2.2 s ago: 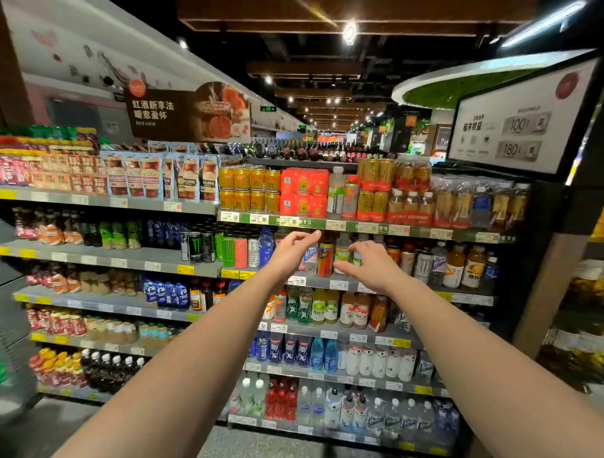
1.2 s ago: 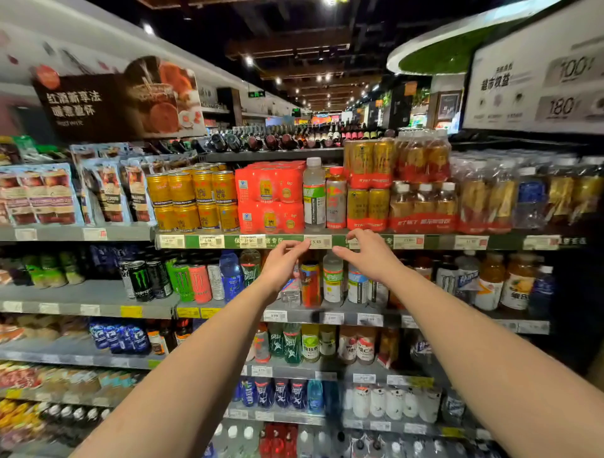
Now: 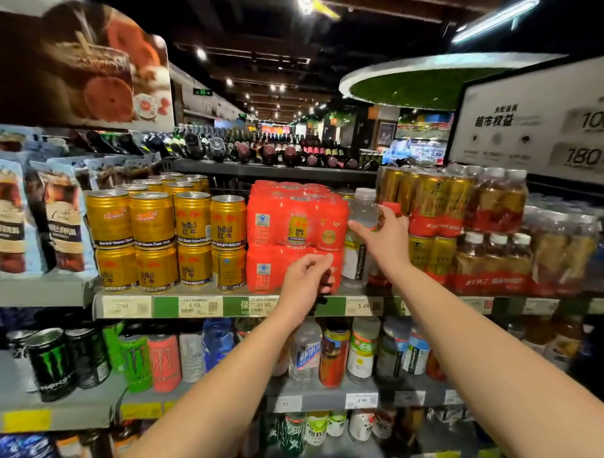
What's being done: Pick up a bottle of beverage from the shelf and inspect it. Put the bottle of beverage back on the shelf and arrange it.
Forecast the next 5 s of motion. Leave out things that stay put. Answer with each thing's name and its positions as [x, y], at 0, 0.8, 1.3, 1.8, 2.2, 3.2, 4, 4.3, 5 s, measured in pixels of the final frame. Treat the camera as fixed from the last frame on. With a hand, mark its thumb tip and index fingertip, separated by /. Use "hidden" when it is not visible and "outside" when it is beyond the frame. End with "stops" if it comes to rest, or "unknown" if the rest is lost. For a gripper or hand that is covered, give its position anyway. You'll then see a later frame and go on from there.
clear electrolyte bottle with green label: [359, 238] [390, 272] [400, 343] [418, 346] [419, 346] [363, 315] [306, 307] [305, 305] [336, 328]
red and gold energy drink can: [437, 365] [437, 365] [437, 365] [442, 346] [446, 349] [455, 290] [364, 253] [360, 248] [359, 246]
left hand: [330, 256]/[334, 263] [383, 283]/[371, 260] [423, 333]/[403, 317] [435, 328]/[419, 320] [441, 331]/[414, 321] [387, 296]/[332, 289] [311, 285]/[285, 273] [318, 284]/[299, 271] [348, 312]/[340, 308]
right hand: [350, 219]/[378, 204] [388, 249]/[416, 237] [440, 331]/[443, 332] [444, 344]/[451, 328] [445, 355]/[462, 338] [462, 298]/[479, 273] [354, 243]/[372, 227] [351, 231]/[378, 215] [400, 306]/[401, 303]

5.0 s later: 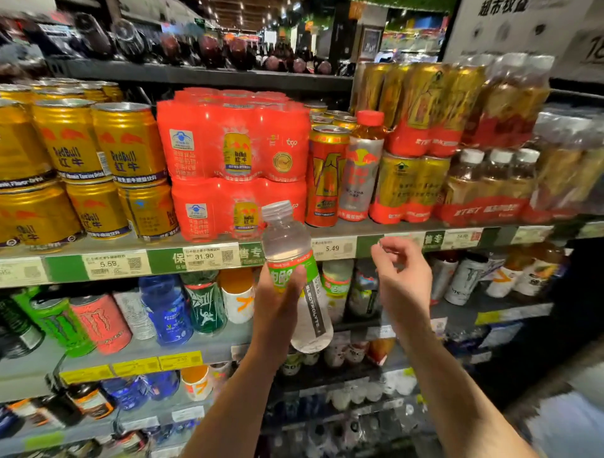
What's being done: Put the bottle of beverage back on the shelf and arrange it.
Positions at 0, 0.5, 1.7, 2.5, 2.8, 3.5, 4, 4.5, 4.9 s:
clear electrolyte bottle with green label: [296, 279] [360, 296] [437, 306] [457, 310] [470, 310] [460, 311] [453, 312] [385, 282] [377, 279]
electrolyte bottle with light blue label: [392, 284] [392, 284] [392, 284] [396, 273] [417, 272] [426, 276] stops
electrolyte bottle with light blue label: [364, 288] [364, 288] [364, 288] [364, 288] [364, 288] [367, 278] [405, 279] [406, 274] [406, 274]
left hand: [308, 262]/[301, 255] [367, 287]/[358, 276] [392, 284]/[365, 278] [416, 281]/[383, 271] [434, 282]/[408, 269] [382, 281]/[349, 282] [406, 288]/[377, 285] [351, 292]/[319, 282] [345, 294]/[322, 278]
right hand: [376, 247]/[377, 243] [400, 296]/[405, 299] [431, 325]/[440, 304] [452, 332]/[458, 309] [465, 330]/[472, 312] [456, 332]/[462, 310] [448, 335]/[452, 310] [378, 303]/[388, 279] [363, 294]/[386, 270]

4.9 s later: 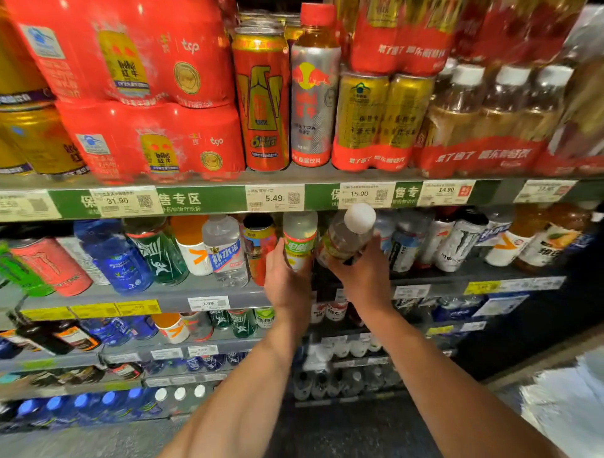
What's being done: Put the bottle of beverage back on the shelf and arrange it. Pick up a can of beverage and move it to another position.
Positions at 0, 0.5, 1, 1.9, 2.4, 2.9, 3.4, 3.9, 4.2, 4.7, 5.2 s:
clear electrolyte bottle with green label: [344, 238] [336, 246] stops
electrolyte bottle with light blue label: [408, 241] [408, 241] [408, 241] [408, 240] [399, 238] [393, 240] stops
electrolyte bottle with light blue label: [383, 234] [383, 234] [383, 234] [370, 239] [366, 239] stops
white Monster can: [460, 240] [460, 240] [460, 240] [460, 240] [460, 240] [460, 240] [460, 240] [459, 241] [455, 241] [458, 241] [432, 280]
left hand: [309, 253]/[285, 235] [311, 256]/[286, 235] [329, 257]/[308, 257] [377, 252]/[349, 243] [377, 251]/[355, 247] [385, 257]/[369, 256] [459, 255]/[432, 238] [446, 242]/[413, 229] [446, 245]/[416, 234] [438, 260]/[425, 251] [460, 277]/[433, 273]
right hand: [323, 254]/[356, 229] [322, 258]/[341, 243] [352, 260]/[369, 253] [398, 256]/[424, 244] [387, 256]/[406, 244] [409, 261]/[423, 248] [463, 260]/[474, 257] [455, 257]/[469, 242] [449, 256]/[467, 247] [455, 250]/[461, 244] [432, 306]/[438, 292]

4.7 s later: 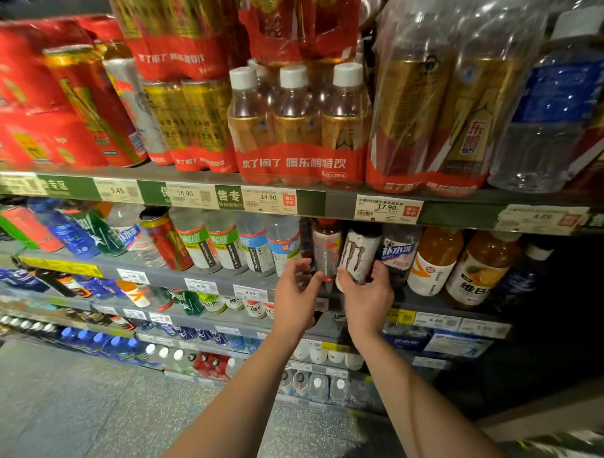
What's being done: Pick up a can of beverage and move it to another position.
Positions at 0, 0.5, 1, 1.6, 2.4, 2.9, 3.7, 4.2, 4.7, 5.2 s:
white Monster can: [358, 257] [282, 291] [76, 335] [56, 295] [62, 250] [52, 250] [47, 255] [53, 262] [107, 272] [202, 288]
clear bottle with blue and pink label: [135, 234] [135, 234] [135, 234] [135, 234] [127, 234] [134, 234] [125, 229] [112, 227] [143, 264] [268, 288]
left hand: [320, 273]/[311, 262] [291, 291]/[286, 283] [79, 318]/[85, 317] [55, 282]/[60, 286] [61, 242]/[73, 243] [53, 243]/[60, 234] [50, 247]/[56, 238] [71, 251]/[38, 260] [111, 259]/[118, 266] [212, 287]/[212, 272]
right hand: [338, 265]/[365, 261] [274, 317]/[286, 305] [99, 329]/[108, 316] [117, 274]/[128, 274] [118, 250]/[142, 239] [122, 246]/[148, 245] [115, 239]/[140, 244] [100, 238]/[130, 238] [142, 286]/[167, 270] [259, 298]/[299, 300]

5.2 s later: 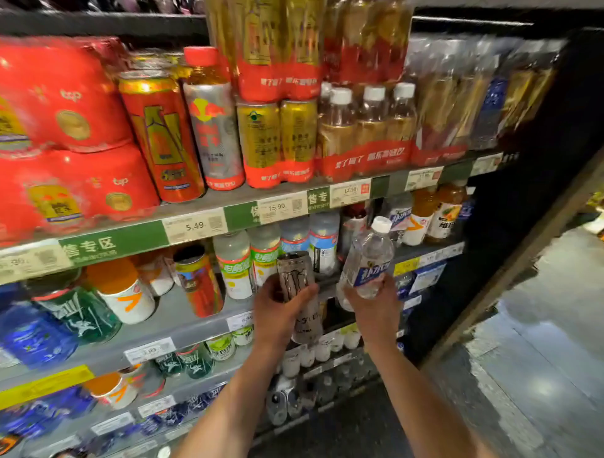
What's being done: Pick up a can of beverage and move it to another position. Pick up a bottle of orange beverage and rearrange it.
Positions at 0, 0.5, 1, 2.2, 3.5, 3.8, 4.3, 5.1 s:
white Monster can: [300, 297] [357, 261] [355, 256] [381, 263] [397, 246] [396, 247] [425, 237] [417, 217]
clear bottle with blue and pink label: [366, 264] [396, 227] [381, 230] [372, 225] stops
orange drink bottle with white label: [419, 218] [419, 218] [419, 218] [419, 218] [415, 218] [421, 220] [475, 228] [475, 237]
left hand: [316, 288]/[300, 280] [369, 253]/[360, 252] [373, 243]/[355, 250] [398, 254]/[380, 253] [412, 239]/[396, 235] [414, 242]/[396, 233] [455, 226]/[408, 224] [442, 215]/[407, 215]
right hand: [343, 285]/[372, 272] [385, 249]/[398, 237] [370, 252]/[384, 236] [412, 234]/[421, 229] [404, 226]/[422, 221] [411, 224]/[425, 217] [458, 241]/[477, 231] [474, 255]/[476, 238]

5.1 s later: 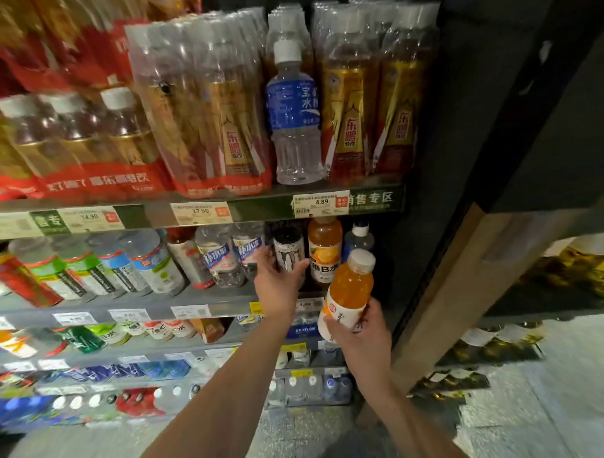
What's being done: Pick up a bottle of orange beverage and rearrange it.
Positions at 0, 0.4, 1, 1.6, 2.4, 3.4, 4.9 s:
orange drink bottle with white label: [346, 297] [278, 302] outside outside outside outside outside
red and gold energy drink can: [21, 280] [21, 280] [21, 280] [21, 280] [21, 280] [23, 278] outside
left hand: [309, 258]/[272, 248] [289, 305]/[273, 289] outside outside outside outside outside
right hand: [325, 322]/[351, 297] [267, 336]/[290, 301] outside outside outside outside/[36, 272] outside

